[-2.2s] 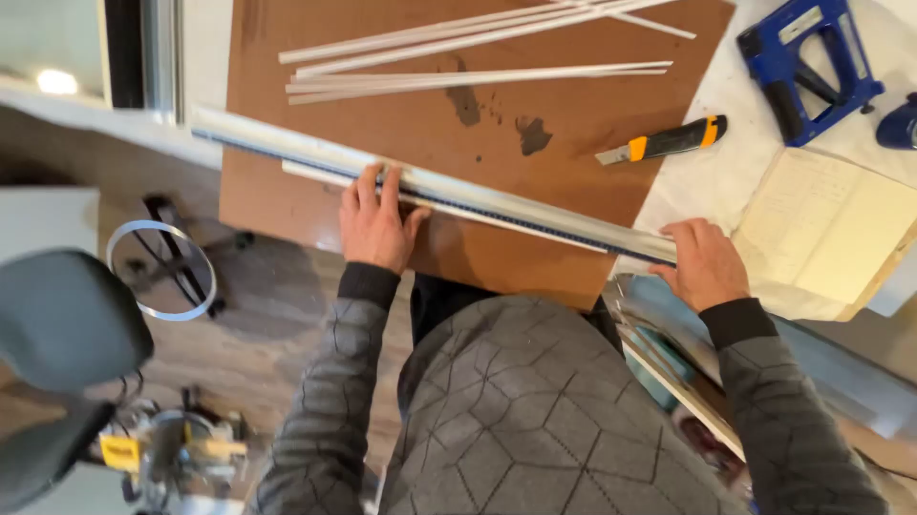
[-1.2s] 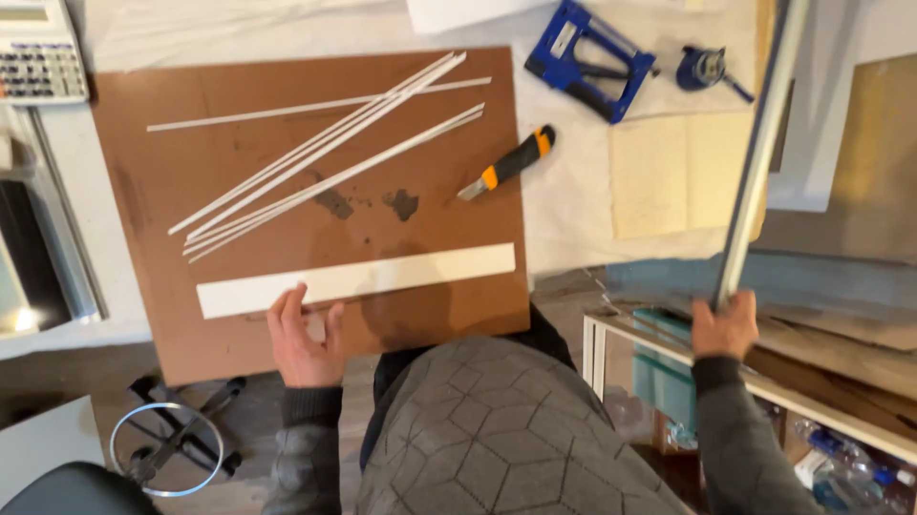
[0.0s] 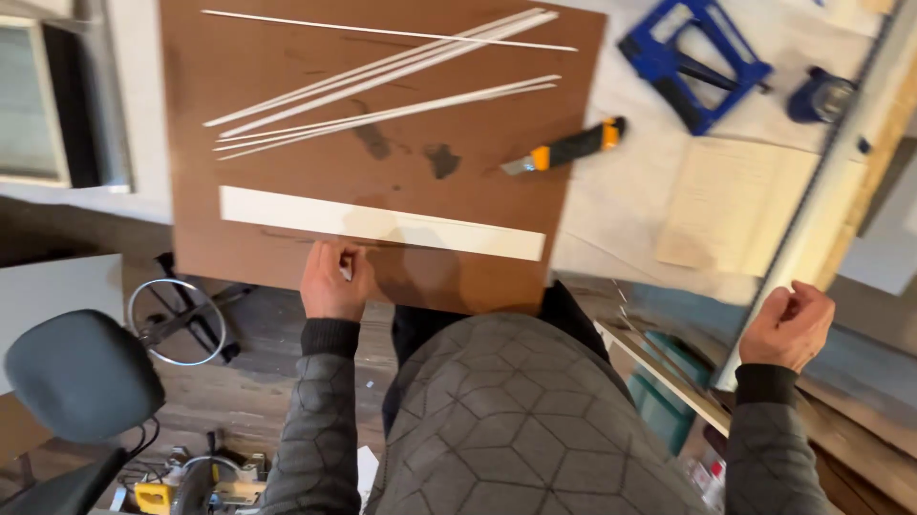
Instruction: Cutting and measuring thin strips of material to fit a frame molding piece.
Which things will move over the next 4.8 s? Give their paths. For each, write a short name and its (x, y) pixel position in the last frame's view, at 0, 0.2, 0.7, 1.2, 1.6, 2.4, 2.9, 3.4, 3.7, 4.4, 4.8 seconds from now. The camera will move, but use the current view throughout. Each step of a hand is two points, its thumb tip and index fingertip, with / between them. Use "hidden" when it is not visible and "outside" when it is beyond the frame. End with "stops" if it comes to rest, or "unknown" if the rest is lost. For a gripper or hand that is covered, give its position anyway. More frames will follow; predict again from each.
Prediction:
wide white flat strip: (381, 225) (381, 225) (358, 240) (367, 255) (366, 257) (379, 248) (382, 247) (634, 157) (752, 195) (676, 212) (676, 212)
bunch of thin white strips: (384, 89) (384, 89) (384, 89) (384, 89) (384, 89) (384, 89) (384, 89) (384, 89) (384, 89) (367, 107) (367, 140)
left hand: (361, 251)/(352, 256) (309, 240)/(300, 222) (278, 252)/(264, 214) (282, 241)/(270, 219) (256, 227)/(258, 224) (231, 230)/(232, 226) (233, 226)/(234, 222) (240, 202)/(210, 166) (269, 211)/(247, 175) (280, 122)/(213, 43) (299, 182)/(268, 119)
right hand: (776, 296)/(786, 295) (587, 244)/(592, 236) (469, 256)/(481, 233) (459, 277)/(474, 262) (485, 261)/(490, 257) (527, 226)/(515, 244) (535, 248)/(532, 235) (685, 298)/(691, 288) (710, 321)/(704, 307) (429, 165)/(446, 90) (411, 145)/(409, 99)

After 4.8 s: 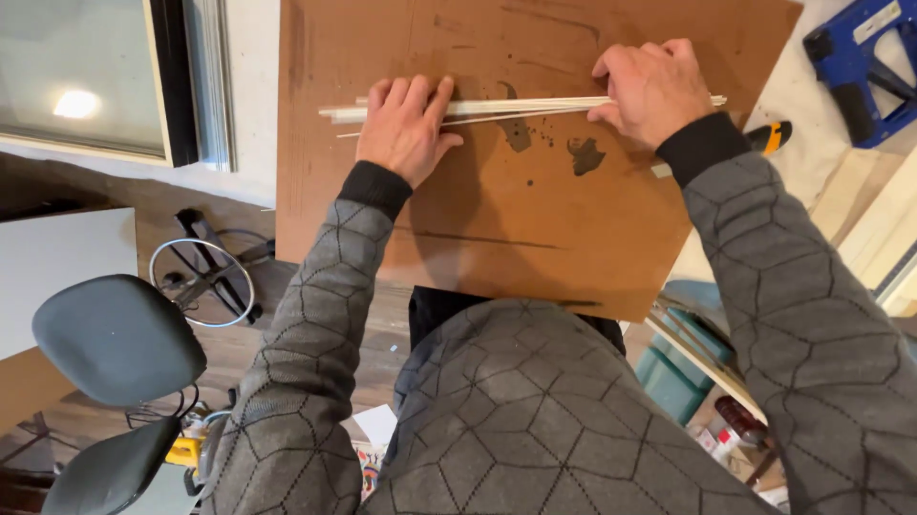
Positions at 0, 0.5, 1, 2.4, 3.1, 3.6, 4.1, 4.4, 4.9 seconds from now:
bunch of thin white strips: (519, 106) (518, 89) (517, 74) (477, 210) (535, 225) (553, 214) (553, 208) (548, 209) (547, 214)
left hand: (459, 146)/(448, 74) (484, 187)/(473, 156) (485, 193)/(472, 161) (457, 145)/(474, 129) (405, 167)/(417, 158) (418, 212)/(395, 162) (442, 229)/(425, 174) (445, 224)/(427, 168) (444, 223)/(431, 178)
right hand: (587, 119)/(599, 68) (592, 111)/(596, 97) (575, 111)/(588, 104) (536, 246)/(540, 252) (593, 226)/(606, 217) (625, 225)/(638, 196) (624, 220)/(634, 199) (624, 219)/(629, 203) (622, 204)/(627, 188)

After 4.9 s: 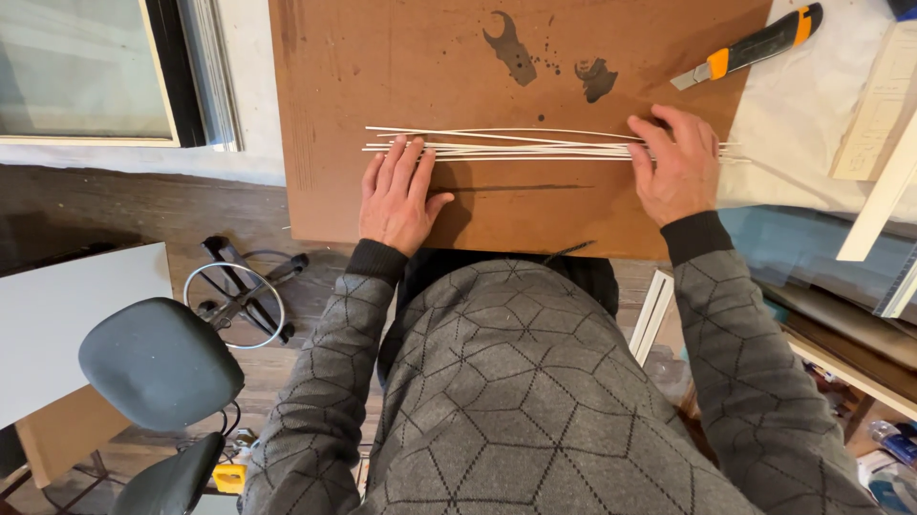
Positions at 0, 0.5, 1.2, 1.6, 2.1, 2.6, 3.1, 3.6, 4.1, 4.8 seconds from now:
bunch of thin white strips: (547, 149) (555, 159) (551, 161) (553, 160) (550, 159) (549, 160) (552, 158) (567, 163) (578, 161) (554, 176)
left hand: (450, 193)/(430, 148) (447, 189)/(427, 146) (448, 193)/(452, 161) (450, 191)/(446, 157) (452, 191)/(443, 147) (454, 183)/(444, 136) (450, 178)/(440, 132) (444, 168)/(443, 131) (453, 167)/(448, 131) (412, 129)/(377, 94)
right hand: (633, 148)/(636, 129) (619, 146)/(620, 143) (609, 165)/(616, 160) (608, 158)/(615, 154) (614, 172)/(620, 154) (648, 175)/(650, 162) (694, 171)/(704, 155) (697, 171)/(718, 155) (741, 157)/(754, 142) outside

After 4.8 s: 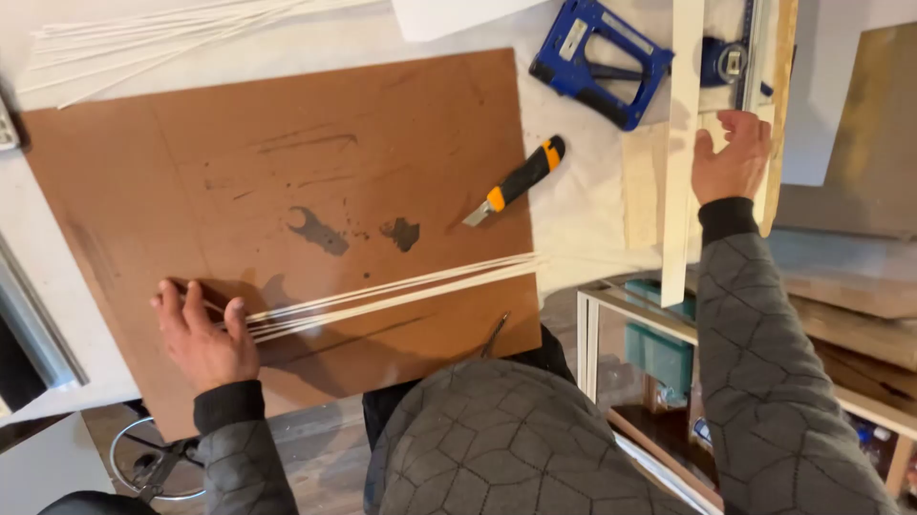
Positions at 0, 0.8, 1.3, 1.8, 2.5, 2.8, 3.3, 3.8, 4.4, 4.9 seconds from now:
bunch of thin white strips: (387, 296) (387, 296) (387, 296) (387, 296) (377, 324) (377, 314) (379, 308) (378, 310) (388, 304) (392, 306)
mitered wooden frame molding piece: (781, 100) outside (637, 116) (421, 292) (142, 351) (151, 339) (180, 359) (188, 367) (175, 375) (125, 435)
left hand: (241, 301)/(194, 283) (238, 294)/(194, 292) outside outside (190, 417)/(145, 396) (187, 403)/(143, 385) (203, 404)/(168, 384) (209, 402)/(179, 383) (192, 410)/(162, 393) (100, 487)/(95, 456)
right hand: (705, 135)/(721, 118) (814, 44)/(804, 47) unknown

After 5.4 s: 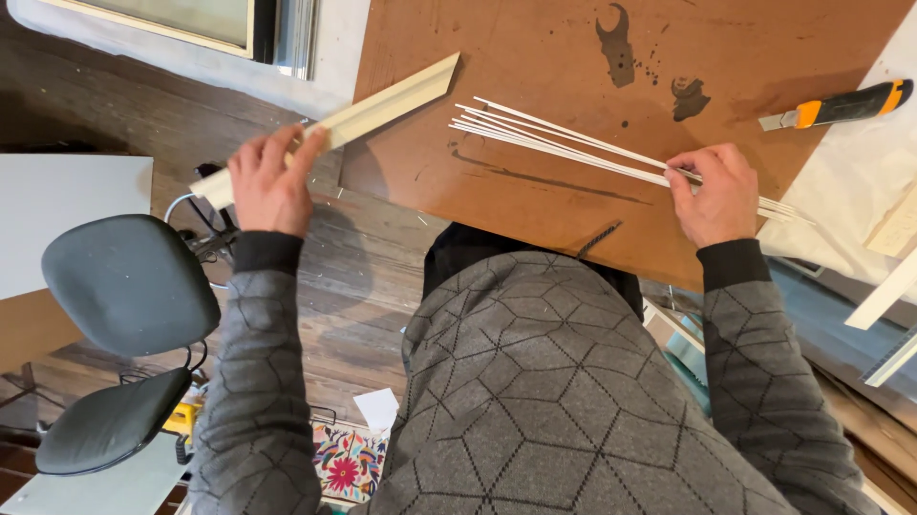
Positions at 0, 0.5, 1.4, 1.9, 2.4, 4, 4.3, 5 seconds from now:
bunch of thin white strips: (619, 159) (622, 155) (620, 150) (620, 146) (622, 150) (625, 151) (622, 150) (639, 158)
mitered wooden frame molding piece: (332, 130) (401, 164) (346, 147) (392, 148) (311, 128) hidden (417, 50) (500, 58)
left hand: (292, 166)/(319, 132) (387, 229)/(383, 190) (313, 186)/(324, 146) (382, 225)/(377, 185) (282, 159)/(297, 121) unknown
right hand: (669, 174)/(675, 172) (671, 168)/(677, 169) (674, 166)/(680, 168) (670, 166)/(679, 162) (674, 167)/(681, 168) (677, 169)/(684, 165) (673, 172)/(682, 167) (725, 179)/(740, 168)

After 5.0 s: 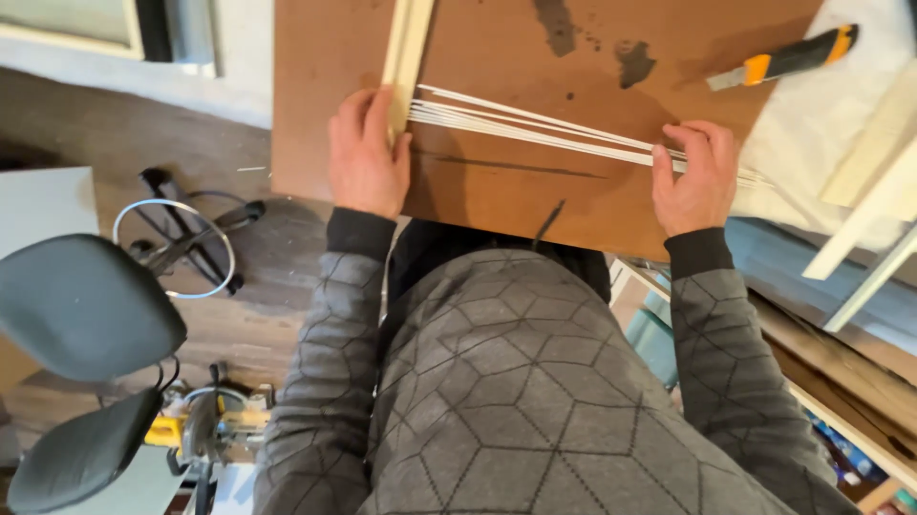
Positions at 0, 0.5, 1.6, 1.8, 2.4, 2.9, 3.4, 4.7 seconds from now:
bunch of thin white strips: (573, 137) (584, 146) (586, 152) (586, 151) (583, 148) (590, 149) stops
mitered wooden frame molding piece: (405, 50) (388, 64) (422, 77) (422, 74) (420, 70) (429, 67) (427, 64) (421, 69)
left hand: (409, 137)/(392, 87) (388, 140)/(377, 95) (421, 151)/(423, 106) (423, 149)/(422, 102) (427, 150)/(450, 101) (431, 140)/(443, 96) (430, 140)/(445, 99) (457, 157)/(440, 98)
right hand: (654, 154)/(667, 141) (517, 199)/(538, 125) (539, 154)/(546, 124) (540, 152)/(545, 127) (567, 138)/(569, 119) (672, 122)/(662, 142) (611, 134)/(623, 149) (579, 151)/(596, 134)

